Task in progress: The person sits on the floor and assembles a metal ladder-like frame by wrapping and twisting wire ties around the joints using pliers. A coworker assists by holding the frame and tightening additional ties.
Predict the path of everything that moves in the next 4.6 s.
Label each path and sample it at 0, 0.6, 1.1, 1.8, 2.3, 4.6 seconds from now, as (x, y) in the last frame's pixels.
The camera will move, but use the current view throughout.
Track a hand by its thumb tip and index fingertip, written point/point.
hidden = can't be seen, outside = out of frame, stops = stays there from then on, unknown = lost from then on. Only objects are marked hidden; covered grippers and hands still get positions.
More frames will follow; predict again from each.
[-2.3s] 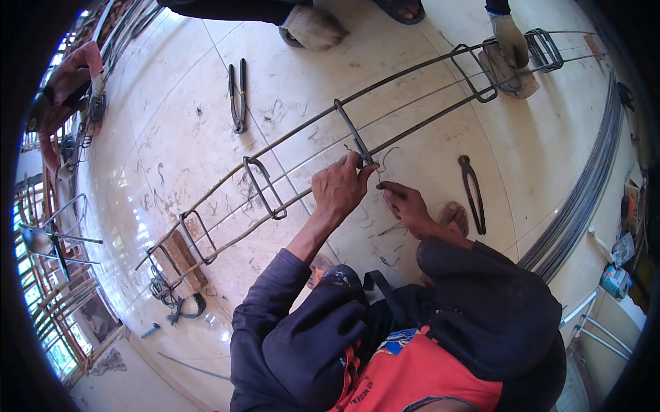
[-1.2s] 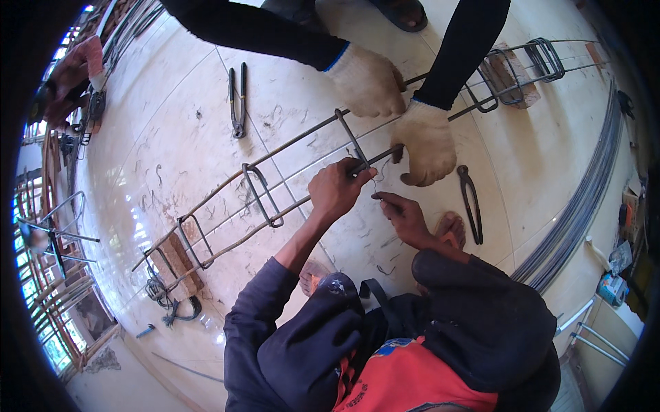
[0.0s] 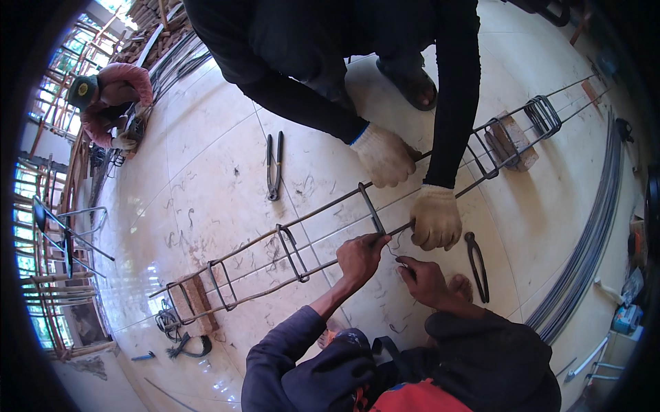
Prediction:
thin piece of tie wire: (392, 247) (393, 250) (399, 238) (398, 219) (398, 210) (402, 249)
left hand: (390, 238)/(379, 237) (393, 236)/(382, 234) (390, 234)/(383, 234) (398, 237)/(391, 236) (398, 235)/(391, 234) (399, 248)/(396, 239)
right hand: (401, 269)/(399, 259) (406, 282)/(401, 273) (426, 238)/(421, 232) (414, 202)/(407, 191) (415, 239)/(401, 221) (408, 281)/(405, 255)

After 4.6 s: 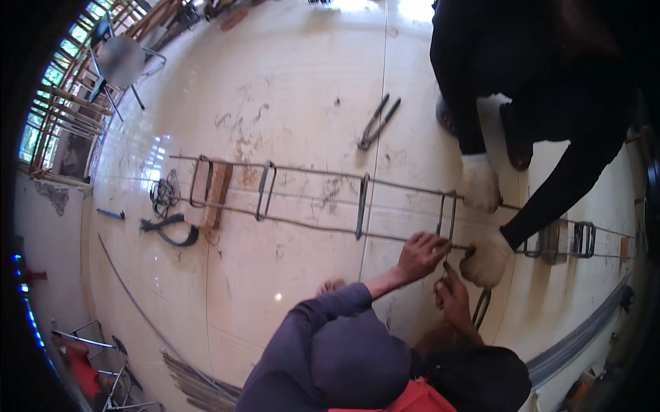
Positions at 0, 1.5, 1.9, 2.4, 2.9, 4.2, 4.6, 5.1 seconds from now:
black long-handled pincer pliers: (483, 305) (483, 305) (483, 305) (483, 305) hidden (478, 314) (528, 329) (469, 287)
left hand: (444, 255)/(449, 246) (441, 247)/(437, 244) (442, 258)/(446, 251) (433, 263)/(437, 263) (442, 249)/(456, 252) (433, 274)/(436, 267) (441, 269)/(442, 262) (443, 277)/(444, 259)
right hand: (434, 287)/(442, 264) (433, 262)/(437, 253) (432, 257)/(434, 253) (460, 252)/(451, 256) (458, 283)/(468, 269) (465, 332)/(466, 326) (503, 333)/(511, 324) (471, 315)/(473, 296)

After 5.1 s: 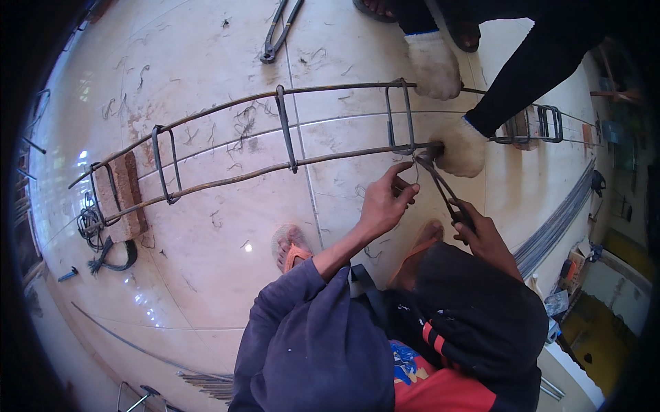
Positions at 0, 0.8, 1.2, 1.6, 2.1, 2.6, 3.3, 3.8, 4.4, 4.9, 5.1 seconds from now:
black long-handled pincer pliers: (444, 192) (427, 190) (416, 196) (414, 200) (404, 194) (415, 203) (420, 203) (403, 191) (417, 197) stops
thin piece of tie wire: (417, 173) (413, 178) (392, 196) hidden hidden hidden hidden hidden hidden hidden hidden
left hand: (415, 188)/(408, 167) (417, 189)/(405, 169) (405, 189)/(386, 173) (425, 175)/(418, 190) (419, 181)/(411, 192) (425, 171)/(420, 182) (437, 178)/(428, 183) (425, 183)/(414, 188) (439, 181)/(427, 190) (435, 169)/(436, 169) (436, 174)/(429, 179)
right hand: (458, 225)/(454, 201) (434, 217)/(432, 205) (411, 223)/(402, 231) (414, 230)/(404, 245) (407, 224)/(393, 221) (419, 223)/(407, 251) (433, 227)/(410, 245) (391, 231)/(396, 225) (412, 234)/(401, 241) (424, 241)/(432, 230) (422, 236)/(408, 248)

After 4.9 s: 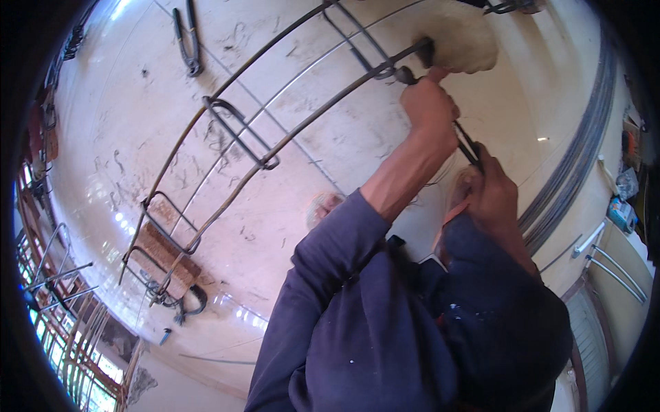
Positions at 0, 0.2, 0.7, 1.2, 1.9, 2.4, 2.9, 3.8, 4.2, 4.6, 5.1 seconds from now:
black long-handled pincer pliers: (441, 116) (442, 122) (440, 125) (444, 119) (437, 121) (446, 118) (444, 122) (440, 120) (441, 122) (432, 127) (441, 111)
thin piece of tie wire: hidden hidden (465, 122) (446, 177) (460, 125) (448, 173) (474, 133) (474, 127) (474, 125) hidden hidden
left hand: (444, 72)/(446, 71) (447, 78)/(444, 86) (442, 75)/(444, 81) (430, 73)/(434, 77) (442, 79)/(432, 91) (450, 72)/(442, 90) (436, 73)/(428, 85) (453, 80)/(444, 97) (438, 66)/(429, 88) (449, 97)/(434, 109) (457, 76)/(452, 100)
right hand: (469, 167)/(475, 148) (465, 159)/(454, 179) (465, 173)/(458, 175) (477, 165)/(468, 158) (465, 165)/(453, 166) (469, 164)/(465, 149) (468, 168)/(454, 159) (462, 159)/(456, 178) (466, 169)/(461, 149) (461, 164)/(441, 186) (466, 160)/(462, 153)

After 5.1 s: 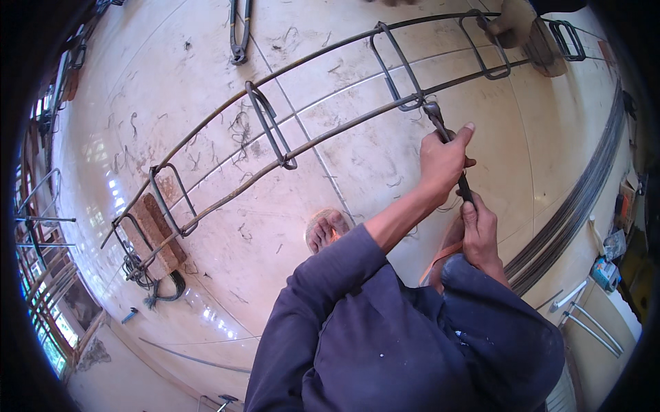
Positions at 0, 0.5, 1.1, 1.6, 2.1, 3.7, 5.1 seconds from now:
black long-handled pincer pliers: (452, 152) (449, 157) (446, 159) (449, 159) (454, 159) (452, 159) (441, 169)
left hand: (472, 124)/(462, 144) (473, 135)/(460, 146) (453, 129)/(452, 145) (473, 124)/(462, 144) (473, 137)/(463, 147) (468, 135)/(454, 146) (460, 133)/(447, 135)
right hand: (467, 199)/(463, 193) (466, 190)/(450, 211) (467, 201)/(453, 198) (466, 190)/(455, 213) (472, 197)/(462, 220) (471, 193)/(461, 222) (466, 196)/(448, 212)

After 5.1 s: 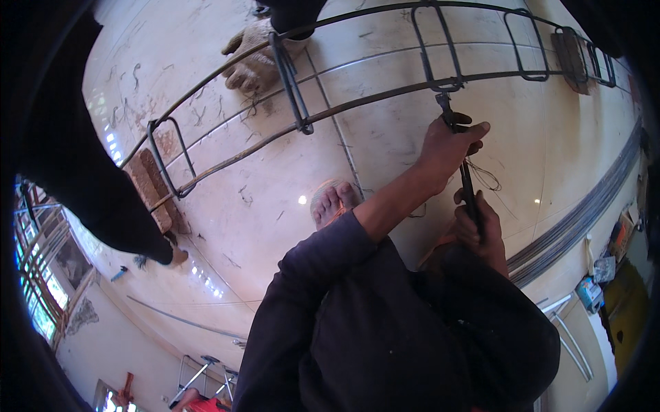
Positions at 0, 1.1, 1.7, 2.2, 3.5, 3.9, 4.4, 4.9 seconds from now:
black long-handled pincer pliers: (461, 160) (437, 164) (490, 189) (525, 190) (548, 199) hidden hidden hidden
thin piece of tie wire: (481, 174) (416, 145) (435, 122) (468, 160) hidden (555, 172) (551, 141) (538, 145)
left hand: (488, 128)/(472, 127) (426, 158)/(417, 153) (430, 116)/(429, 121) (468, 167)/(462, 161) (538, 201)/(544, 180) (558, 169)/(556, 162) (550, 148)/(533, 134) (548, 155)/(521, 143)
right hand: (480, 191)/(460, 203) (449, 208)/(454, 196) (486, 226)/(489, 213) (510, 210)/(522, 205) (562, 200)/(554, 193) (557, 175)/(554, 177) (560, 150)/(553, 143) (543, 147)/(540, 148)

